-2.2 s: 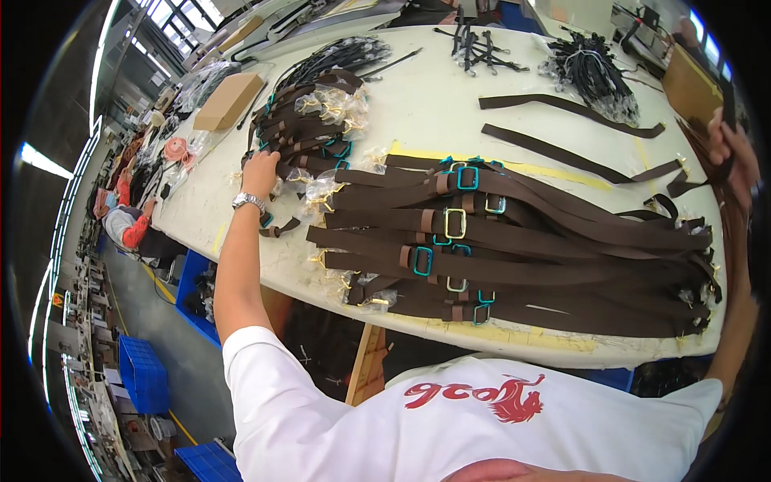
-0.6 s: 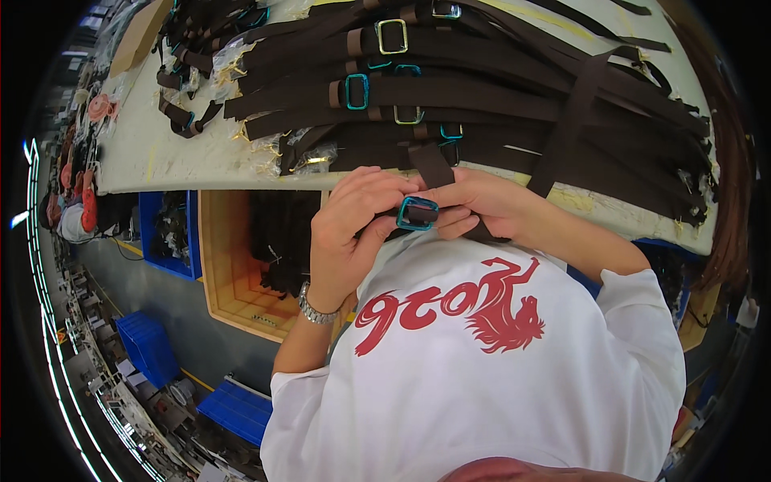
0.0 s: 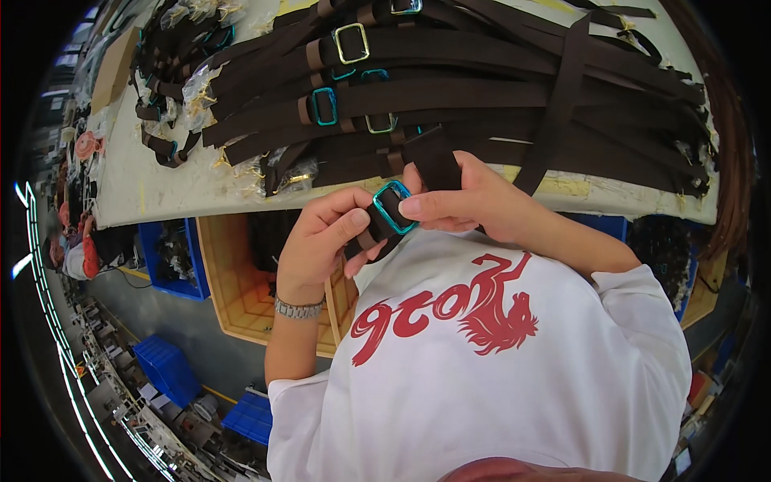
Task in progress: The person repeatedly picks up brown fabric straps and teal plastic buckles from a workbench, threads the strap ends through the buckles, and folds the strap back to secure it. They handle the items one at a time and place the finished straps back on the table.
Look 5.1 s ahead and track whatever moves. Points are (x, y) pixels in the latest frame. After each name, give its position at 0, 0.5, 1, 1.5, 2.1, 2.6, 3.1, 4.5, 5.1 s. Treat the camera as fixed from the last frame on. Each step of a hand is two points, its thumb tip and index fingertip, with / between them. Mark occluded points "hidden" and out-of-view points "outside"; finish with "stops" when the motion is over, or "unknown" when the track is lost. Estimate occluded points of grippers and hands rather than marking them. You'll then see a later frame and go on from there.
short brown strap with teal buckle: (369, 231) (375, 223) (392, 201) (415, 221) (390, 228) (403, 237) (408, 253) (409, 267) (414, 248)
long brown fabric strap: (536, 166) (540, 174) (549, 178) (557, 178) (546, 177) (539, 188) (531, 194) stops
left hand: (366, 218)/(385, 213) (411, 236)/(394, 187) (392, 195)/(391, 185) (431, 248)/(430, 187) (426, 252)/(407, 192) (436, 268)/(428, 207) (431, 287)/(432, 227) (441, 292)/(435, 240) (431, 276)/(430, 214)
right hand: (403, 212)/(427, 208) (420, 207)/(438, 209) (421, 185)/(434, 196) (433, 221)/(451, 206) (459, 213)/(456, 255) (448, 234)/(461, 272) (443, 259)/(455, 287) (450, 262)/(454, 283) (442, 241)/(420, 220)

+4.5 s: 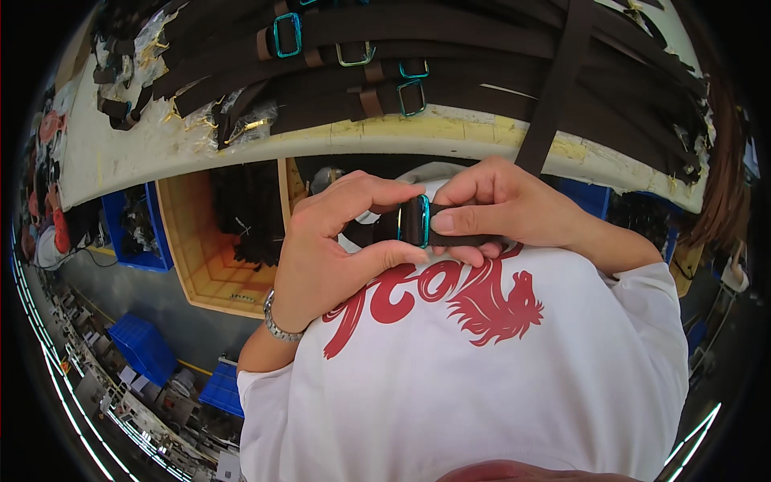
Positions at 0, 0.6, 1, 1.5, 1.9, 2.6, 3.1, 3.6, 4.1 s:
short brown strap with teal buckle: (383, 227) (389, 203) (411, 210) (414, 202) (401, 198) (269, 120) (423, 196) (445, 190) (442, 208)
long brown fabric strap: (534, 151) (534, 145) (534, 148) (541, 149) (524, 110) (663, 33) (581, 106) (540, 132) (538, 143)
left hand: (421, 256)/(414, 194) (410, 237)/(412, 160) (424, 252)/(391, 193) (421, 225)/(387, 219) (341, 200)/(337, 175) outside/(218, 413) (329, 212)/(329, 199) (367, 217)/(366, 223) (384, 245)/(378, 242)
right hand: (434, 221)/(436, 246) (425, 195)/(397, 168) (429, 218)/(399, 194) (428, 211)/(421, 186) (418, 218)/(406, 179) (353, 180)/(263, 83) (434, 247)/(397, 200) (411, 217)/(397, 210) (419, 228)/(405, 219)

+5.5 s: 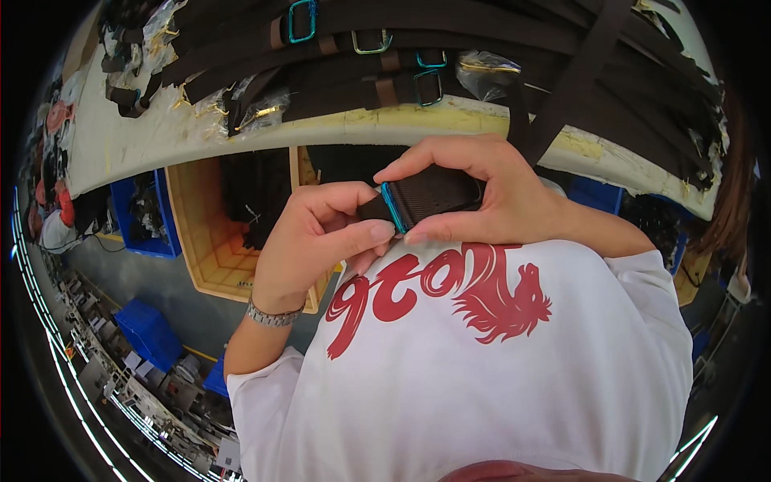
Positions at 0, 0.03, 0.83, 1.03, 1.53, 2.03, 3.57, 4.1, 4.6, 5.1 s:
short brown strap with teal buckle: (377, 211) (376, 211) (394, 221) (397, 220) (401, 225) (400, 238) (419, 94) (483, 51) (488, 67) (501, 75)
long brown fabric strap: (542, 135) (541, 135) (543, 137) (542, 136) (545, 138) (544, 135) (597, 59) (595, 95) (602, 113) (604, 132)
left hand: (386, 227)/(391, 227) (387, 227)/(391, 226) (402, 227)/(401, 235) (396, 219)/(403, 232) (400, 223)/(412, 220) (397, 226)/(403, 198) (373, 155)/(378, 152) (395, 117)/(402, 108) (414, 127)/(422, 116) (447, 149)/(436, 136)
right hand: (418, 238)/(393, 186) (417, 236)/(394, 185) (434, 249)/(407, 200) (432, 247)/(404, 192) (436, 253)/(402, 199) (429, 257)/(404, 214) (461, 96)/(418, 44) (489, 31)/(410, 60) (443, 73)/(410, 104) (425, 112)/(433, 116)

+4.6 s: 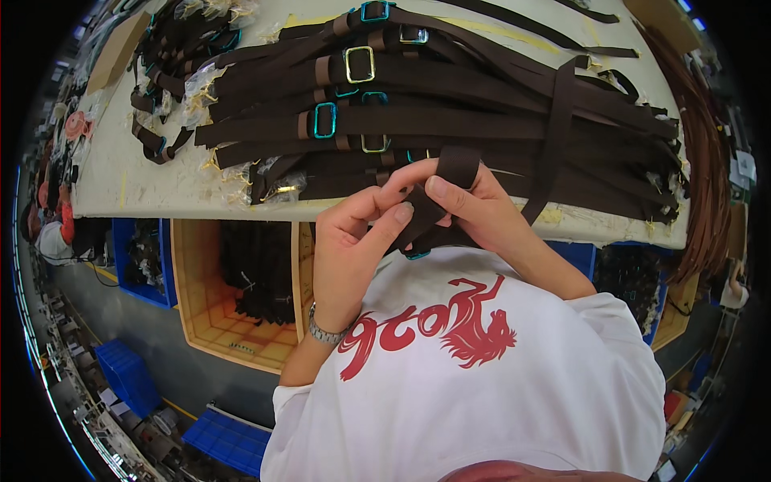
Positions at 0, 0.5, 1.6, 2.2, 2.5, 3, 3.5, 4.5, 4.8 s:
short brown strap with teal buckle: (458, 166) (469, 169) (438, 163) (432, 150) (431, 154) (401, 239) (402, 231) (373, 240) (391, 252)
long brown fabric strap: (542, 187) (549, 200) (546, 210) (535, 191) (526, 199) (538, 210) (545, 217) stops
left hand: (406, 211)/(411, 203) (430, 228)/(422, 218) (420, 222)/(407, 212) (399, 181)/(385, 202) (402, 191)/(387, 202) (374, 250)/(371, 228) (379, 266)/(369, 262) (342, 257)/(344, 246) (407, 290)/(397, 257)
right hand: (427, 174)/(404, 195) (414, 200)/(420, 203) (432, 168)/(393, 196) (414, 155)/(381, 182) (404, 174)/(396, 194) (405, 216)/(390, 264) (403, 273)/(411, 280) (420, 289)/(422, 269) (434, 292)/(431, 276)

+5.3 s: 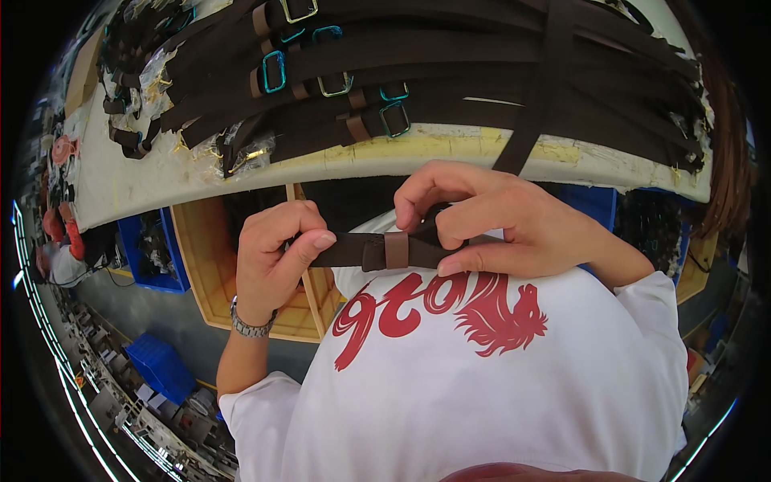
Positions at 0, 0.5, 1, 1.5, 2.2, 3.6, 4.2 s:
short brown strap with teal buckle: (343, 249) (391, 258) (361, 229) (430, 252) (391, 251) (232, 77) (240, 74)
long brown fabric strap: (520, 145) (499, 143) (539, 129) (549, 159) (591, 141) (544, 38) (533, 42)
left hand: (341, 241)/(326, 244) (401, 279)/(387, 250) (361, 245)/(375, 224) (432, 299)/(429, 215) (407, 278)/(401, 235) (199, 78)/(190, 100) (182, 85)/(179, 84)
right hand: (443, 273)/(462, 254) (444, 258)/(473, 242) (431, 277)/(426, 263) (432, 278)/(476, 291) (486, 286)/(483, 237) (687, 69)/(692, 77) outside

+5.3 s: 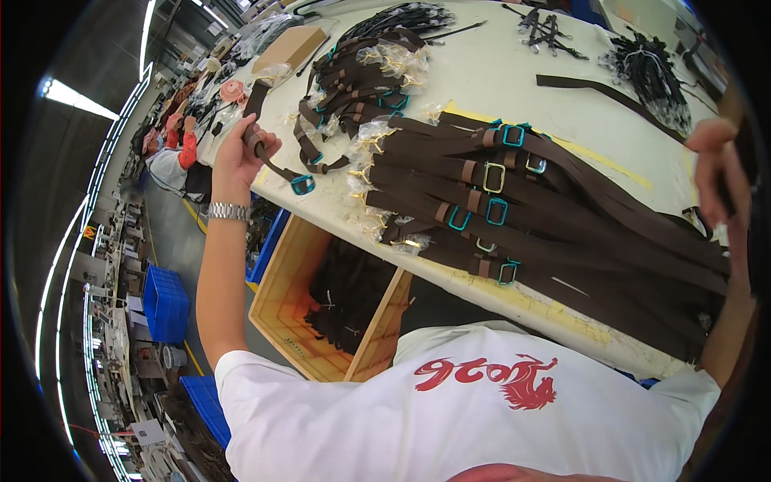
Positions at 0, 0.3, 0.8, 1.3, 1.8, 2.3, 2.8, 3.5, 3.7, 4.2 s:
long brown fabric strap: (725, 199) (561, 248) (560, 274) (588, 292) (585, 304) (585, 310) (579, 318) (579, 331) stops
short brown strap with teal buckle: (254, 140) (353, 250) (393, 291) (443, 295) (459, 303) (460, 305) (465, 319) (468, 339) (468, 332) (471, 330)
left hand: (244, 123)/(245, 137) (328, 209)/(338, 229) (352, 251)/(368, 250) (415, 301)/(419, 297) (470, 323)/(476, 282) (475, 331)/(481, 287) (468, 343)/(482, 304) (466, 359)/(481, 326) (468, 352)/(480, 318) (472, 355)/(484, 317)
right hand: (658, 166)/(622, 178) (430, 262)/(421, 268) (438, 335)/(427, 315) (463, 307)/(467, 306) (485, 299)/(481, 311) (500, 315)/(484, 331) (488, 327)/(484, 354) (480, 345)/(474, 367) (481, 338)/(475, 361) (484, 339)/(484, 356)

